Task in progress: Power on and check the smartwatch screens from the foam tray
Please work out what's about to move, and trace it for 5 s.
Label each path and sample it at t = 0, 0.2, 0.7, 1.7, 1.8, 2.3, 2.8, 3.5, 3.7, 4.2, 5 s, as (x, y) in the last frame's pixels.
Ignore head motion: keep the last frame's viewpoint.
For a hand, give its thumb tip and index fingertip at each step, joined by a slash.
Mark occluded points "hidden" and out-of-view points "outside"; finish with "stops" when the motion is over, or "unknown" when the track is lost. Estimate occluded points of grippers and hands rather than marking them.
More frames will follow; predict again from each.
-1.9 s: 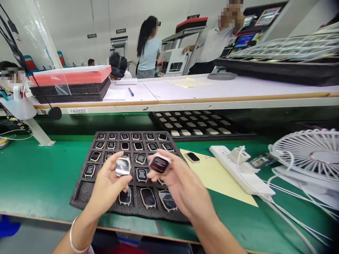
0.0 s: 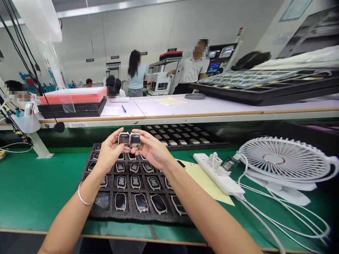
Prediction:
silver square smartwatch: (124, 139) (125, 122) (127, 100) (124, 177) (125, 177) (127, 179) (126, 179) (117, 183) (97, 192) (84, 200) (85, 197)
silver square smartwatch: (135, 140) (138, 121) (146, 99) (136, 178) (136, 178) (138, 180) (138, 180) (130, 184) (112, 193) (96, 200) (99, 197)
left hand: (127, 145)/(123, 129) (130, 128)/(124, 108) (134, 109)/(126, 82) (130, 179)/(125, 167) (130, 179)/(126, 167) (130, 180)/(127, 170) (128, 182)/(126, 170) (116, 179)/(118, 173) (103, 191)/(101, 181) (85, 205)/(87, 188) (126, 205)/(121, 197)
right hand: (138, 137)/(133, 132) (142, 117)/(136, 110) (149, 107)/(142, 88) (137, 179)/(132, 170) (137, 180)/(133, 170) (137, 181)/(134, 173) (138, 185)/(134, 173) (125, 183)/(125, 179) (109, 191)/(108, 186) (98, 208)/(93, 193) (141, 202)/(142, 197)

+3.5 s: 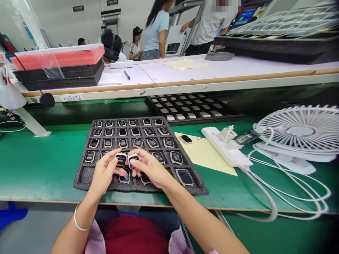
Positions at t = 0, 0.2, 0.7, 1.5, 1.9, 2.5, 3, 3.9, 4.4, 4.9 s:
silver square smartwatch: (120, 160) (100, 170) (88, 176) stops
silver square smartwatch: (133, 161) (115, 169) (100, 176) (102, 173) stops
silver square smartwatch: (124, 177) (125, 177) (126, 176) (128, 174) (127, 147) stops
silver square smartwatch: (145, 179) (145, 178) (144, 177) (142, 175) (144, 151) stops
left hand: (119, 157)/(120, 150) (105, 169)/(102, 158) (88, 180)/(89, 165) (129, 178)/(124, 171) (134, 149)/(130, 141) stops
right hand: (129, 161)/(129, 156) (112, 169)/(110, 163) (102, 183)/(95, 171) (144, 175)/(145, 171) (144, 149)/(141, 147) (144, 153)/(137, 145) (144, 151)/(136, 145) (147, 150)/(138, 143) (147, 153)/(138, 144) (146, 153)/(137, 145)

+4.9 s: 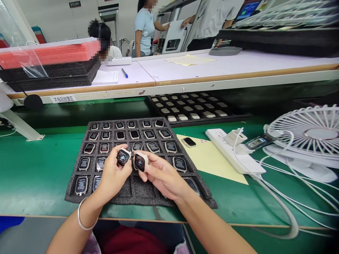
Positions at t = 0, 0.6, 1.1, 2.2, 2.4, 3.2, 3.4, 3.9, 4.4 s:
silver square smartwatch: (123, 157) (125, 158) (125, 159) (131, 158) (131, 159) stops
silver square smartwatch: (140, 162) (141, 162) (141, 163) (146, 158) stops
left hand: (132, 159)/(127, 147) (132, 161)/(129, 148) (133, 161)/(129, 149) (134, 159)/(131, 149) (135, 160)/(131, 151) stops
right hand: (144, 166)/(135, 153) (146, 165)/(136, 153) (146, 166)/(136, 153) (145, 160)/(141, 150) (145, 159)/(141, 150) (145, 158)/(142, 152) (147, 156)/(142, 153) (144, 162)/(142, 153) (144, 161)/(141, 153)

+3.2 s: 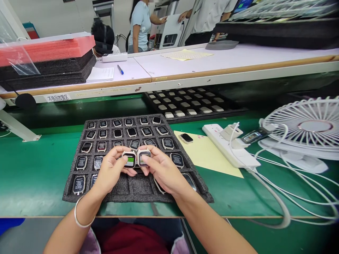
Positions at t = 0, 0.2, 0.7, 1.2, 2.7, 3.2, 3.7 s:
silver square smartwatch: (129, 159) (129, 160) (130, 160) (129, 159) outside (100, 227) (119, 163)
silver square smartwatch: (144, 158) (144, 158) (144, 158) (143, 158) (143, 166) (181, 197) (165, 173)
left hand: (130, 156)/(129, 151) (129, 156)/(129, 151) (130, 159)/(129, 151) (132, 159)/(129, 151) outside/(156, 237) outside/(108, 188) (127, 174)/(125, 147)
right hand: (141, 156)/(138, 150) (143, 153)/(139, 151) (141, 160)/(139, 151) (141, 159)/(138, 150) (145, 181)/(139, 156) (205, 242)/(161, 182) (181, 186)/(151, 156)

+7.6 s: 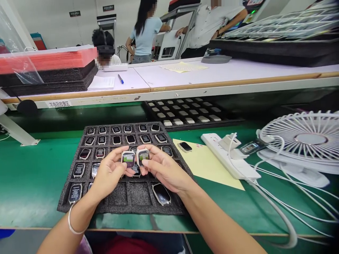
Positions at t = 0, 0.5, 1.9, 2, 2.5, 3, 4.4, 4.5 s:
silver square smartwatch: (128, 159) (127, 158) (125, 29) (123, 82) (123, 149) (126, 155) (125, 151) (125, 151)
silver square smartwatch: (143, 157) (141, 156) hidden (161, 75) (137, 148) (140, 153) (140, 149) (141, 150)
left hand: (132, 161)/(129, 148) (127, 161)/(127, 148) (151, 44)/outside (143, 94)/(125, 49) (130, 155)/(125, 136) (130, 156)/(128, 143) (129, 157)/(123, 141) (130, 157)/(124, 141)

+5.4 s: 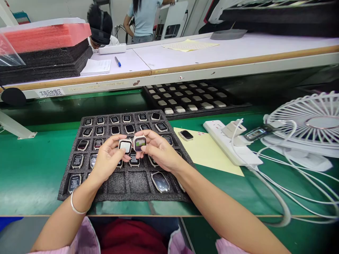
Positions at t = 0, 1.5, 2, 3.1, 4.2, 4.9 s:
left hand: (128, 148)/(125, 138) (129, 153)/(125, 136) (129, 146)/(124, 139) (128, 145)/(124, 137) (125, 140)/(122, 137) (127, 149)/(122, 133)
right hand: (139, 147)/(136, 136) (142, 137)/(136, 134) (141, 139)/(137, 135) (140, 137)/(137, 137) (140, 137)/(138, 138) (139, 145)/(139, 133)

